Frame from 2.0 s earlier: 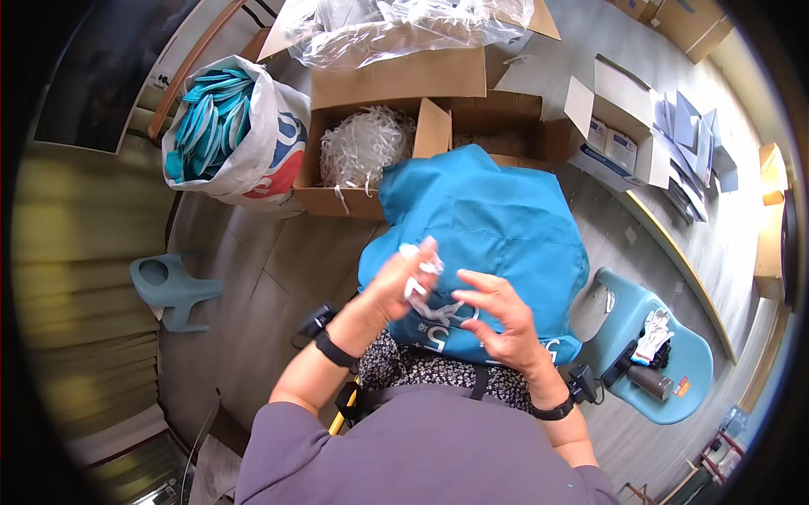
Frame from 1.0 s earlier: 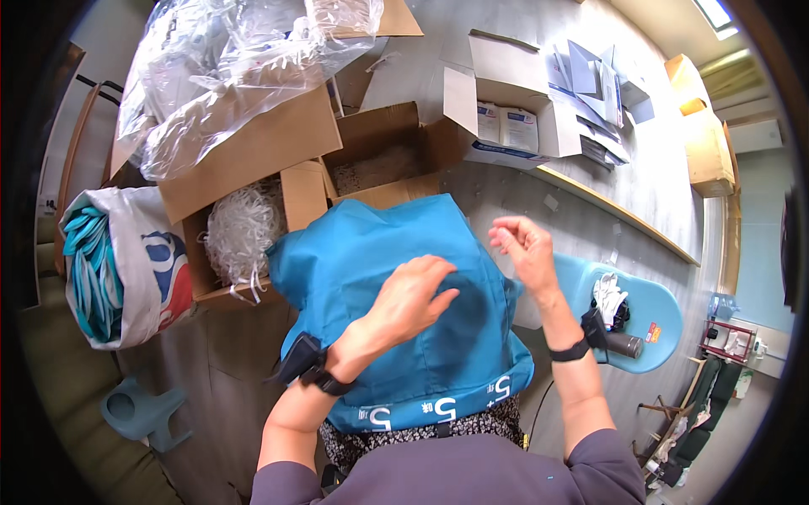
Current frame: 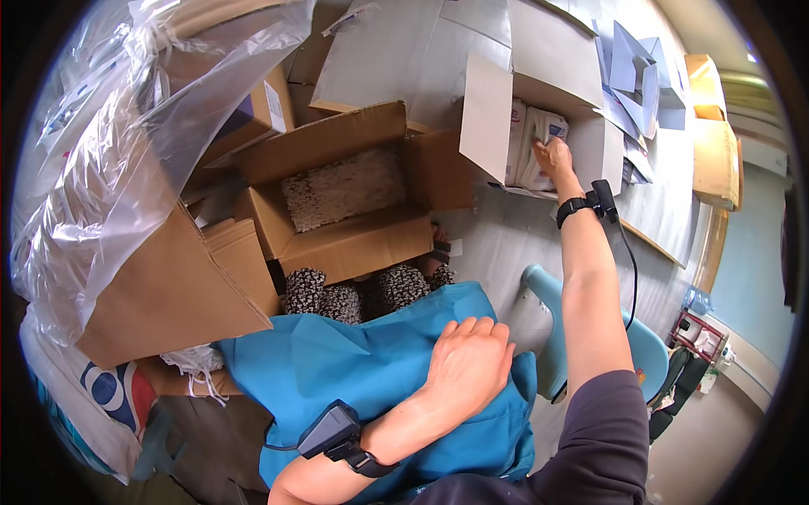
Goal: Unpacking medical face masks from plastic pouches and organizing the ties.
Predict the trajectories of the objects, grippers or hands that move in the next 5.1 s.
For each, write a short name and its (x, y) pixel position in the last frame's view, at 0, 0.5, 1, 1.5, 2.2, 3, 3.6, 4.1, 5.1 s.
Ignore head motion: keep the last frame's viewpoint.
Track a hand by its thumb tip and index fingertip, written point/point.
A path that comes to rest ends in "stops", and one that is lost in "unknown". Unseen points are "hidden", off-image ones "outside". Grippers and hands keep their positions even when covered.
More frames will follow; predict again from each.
stack of plastic mask pouches: (541, 145) (592, 156) outside (419, 498) outside outside outside outside outside
left hand: (507, 348)/(496, 343) (522, 336)/(536, 284) outside (390, 495)/(387, 500) (417, 499)/(411, 495) outside outside/(427, 502) outside outside
right hand: (530, 140)/(541, 153) (615, 155)/(609, 146) (585, 441)/(541, 421) (479, 473)/(484, 457) outside (448, 500)/(459, 502) (450, 468)/(457, 460) outside (443, 503)/outside

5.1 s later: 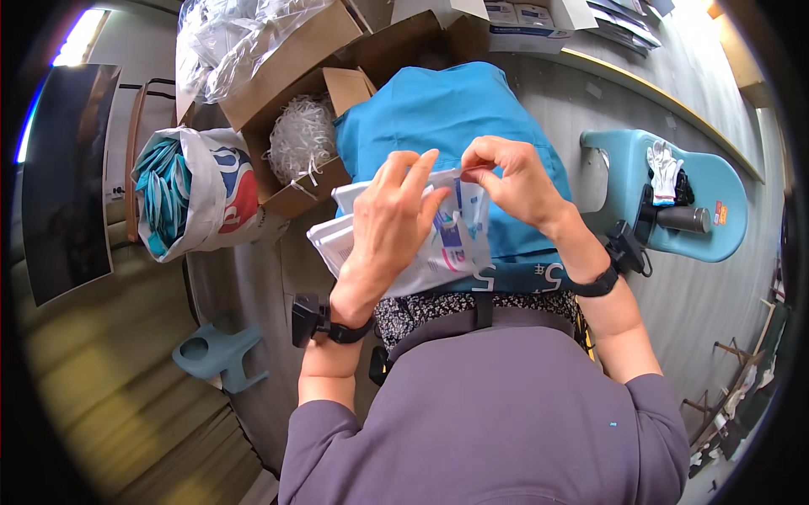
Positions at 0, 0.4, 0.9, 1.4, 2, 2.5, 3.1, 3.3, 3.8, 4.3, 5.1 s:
stack of plastic mask pouches: (415, 237) (424, 229) (439, 222) (424, 208) (445, 192) (511, 152) (496, 142) (487, 154) (490, 162) (477, 173) (551, 153)
left hand: (443, 188)/(435, 164) (493, 210)/(475, 223) (417, 145)/(412, 163) (404, 183)/(410, 175) (414, 181)/(430, 176) (439, 149)/(449, 138) (414, 179)/(406, 153) (430, 239)/(449, 214) (464, 179)/(459, 165) (367, 134)/(407, 128) (445, 168)/(442, 132)
right hand: (472, 176)/(474, 171) (464, 137)/(478, 147) (522, 132)/(520, 111) (450, 235)/(444, 191) (470, 228)/(448, 197) (572, 150)/(573, 147) (566, 160)/(564, 149) (553, 171)/(550, 161) (526, 173)/(527, 155) (558, 174)/(552, 161) (626, 158)/(621, 142)

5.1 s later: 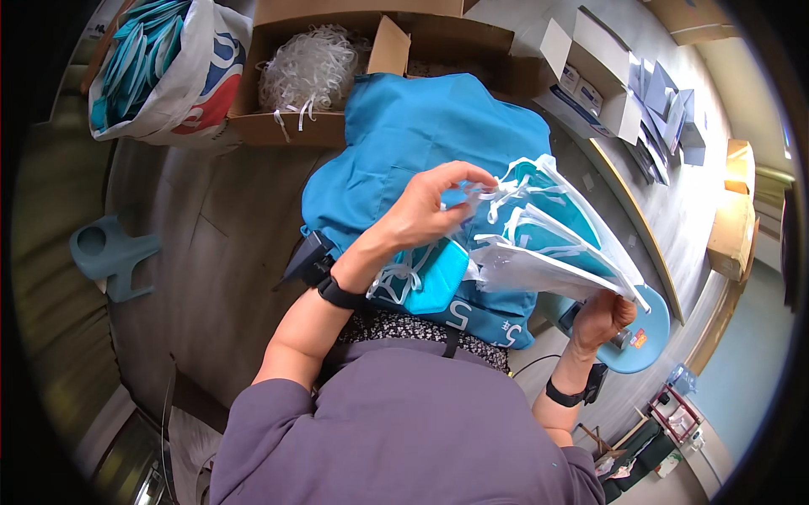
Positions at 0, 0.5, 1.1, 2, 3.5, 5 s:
stack of plastic mask pouches: (556, 242) (561, 248) (573, 261) (581, 253) (530, 171) hidden
teal face mask with white ties: (549, 232) (557, 241) (570, 254) (577, 259) (477, 253) (459, 212)
teal face mask with white ties: (554, 197) (549, 201) (549, 156) (499, 240) stops
left hand: (472, 209)/(493, 176) (484, 166)/(485, 163) (488, 148)/(489, 140) (534, 231)/(539, 223) (513, 185)/(501, 157) (471, 165)/(463, 154)
right hand: (612, 284)/(618, 272) (605, 285)/(614, 271) (613, 291)/(621, 278) (616, 293)/(625, 281) (570, 215)/(554, 203) (521, 212)/(523, 201)

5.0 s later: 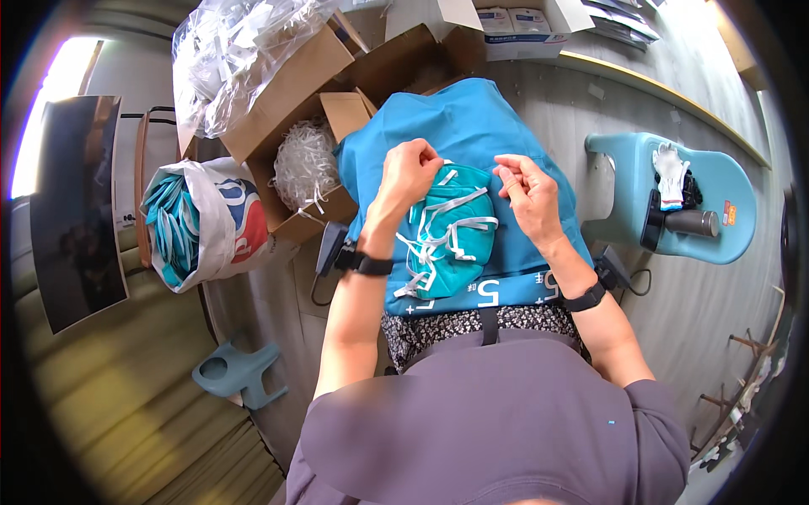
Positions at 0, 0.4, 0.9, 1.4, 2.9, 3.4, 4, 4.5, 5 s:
teal face mask with white ties: (458, 205) (480, 181) (524, 134) (530, 119) (484, 147) (545, 181) (547, 195) (512, 225) (500, 192)
left hand: (442, 161)/(432, 157) (442, 201)/(445, 205) (473, 210)/(463, 193) (507, 171)/(475, 123) (488, 172)/(499, 199) (522, 220)/(518, 254) (484, 272)/(476, 303) (463, 236)/(464, 256) (445, 196)/(462, 199)
right hand: (502, 171)/(499, 160) (527, 158)/(494, 163) (567, 159)/(579, 120) (583, 145)/(594, 104) (522, 143)/(514, 156) (590, 106)/(593, 109) (591, 90)/(592, 96) (544, 118)/(543, 135) (570, 125)/(559, 149)

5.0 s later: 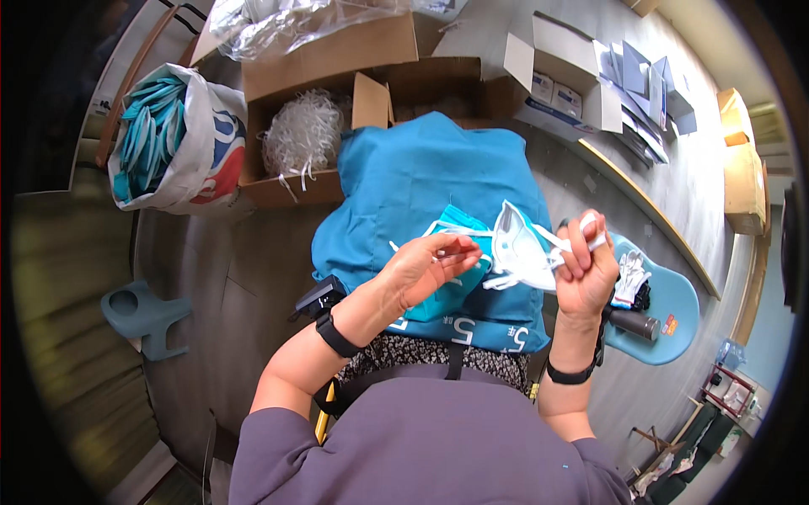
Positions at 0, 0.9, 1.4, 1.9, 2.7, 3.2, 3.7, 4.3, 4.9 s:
teal face mask with white ties: (518, 247) (542, 258) (539, 266) (542, 252) hidden hidden hidden hidden hidden
teal face mask with white ties: (460, 240) (460, 240) (451, 246) (459, 246) (513, 244) (547, 252) (508, 245) (452, 225) (489, 211)
left hand: (452, 228)/(467, 236) (488, 273)/(498, 228) (451, 209)/(448, 218) (448, 227)/(437, 228) (487, 279)/(477, 265) (352, 242)/(364, 276) (450, 207)/(479, 242) (480, 249)/(474, 278) (514, 243)/(503, 273)
right hand: (601, 218)/(586, 233) (613, 249)/(602, 283) (567, 250)/(559, 260) (514, 242)/(504, 239) (548, 218)/(542, 221) (573, 214)/(568, 219) (556, 210)/(574, 193) (463, 252)/(454, 226) (558, 207)/(544, 224)

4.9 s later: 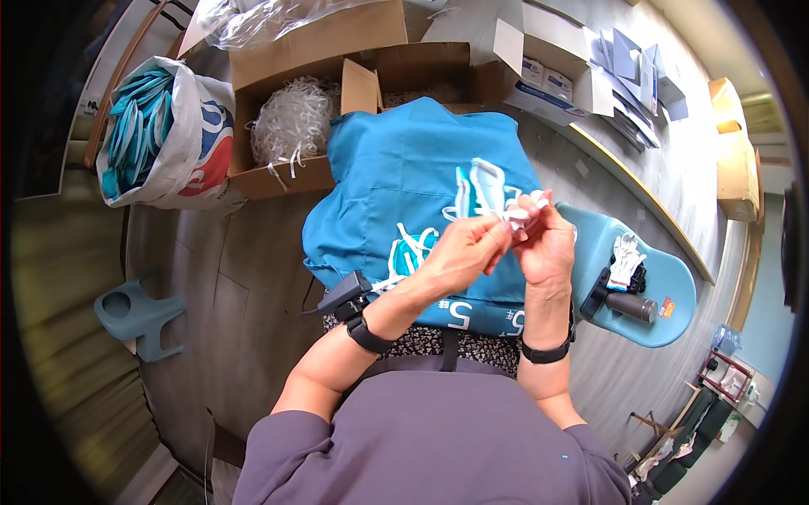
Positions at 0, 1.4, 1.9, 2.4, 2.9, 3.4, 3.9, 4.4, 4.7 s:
teal face mask with white ties: hidden (514, 252) (514, 262) (511, 276) (519, 275) (524, 276) (531, 272) (520, 262) hidden
teal face mask with white ties: (483, 189) (525, 198) (528, 209) (504, 174) hidden hidden hidden (526, 204) hidden
teal face mask with white ties: (415, 259) (415, 259) (425, 273) (476, 221) (534, 209) (527, 214) (540, 210) (440, 229) (430, 246)
left hand: (509, 223)/(499, 254) (434, 90)/(444, 102) (427, 252)/(416, 227) (442, 209)/(446, 205) (406, 210)/(416, 202) (482, 219)/(481, 199) (409, 208)/(425, 238) (414, 178)/(429, 222) (436, 203)/(438, 243)
right hand: (553, 187)/(539, 204) (561, 224)/(549, 216) (558, 228)/(545, 242) (508, 242)/(508, 237) (581, 208)/(571, 226) (575, 209)/(567, 225) (587, 198)/(578, 223) (519, 201)/(537, 162) (428, 232)/(414, 190)

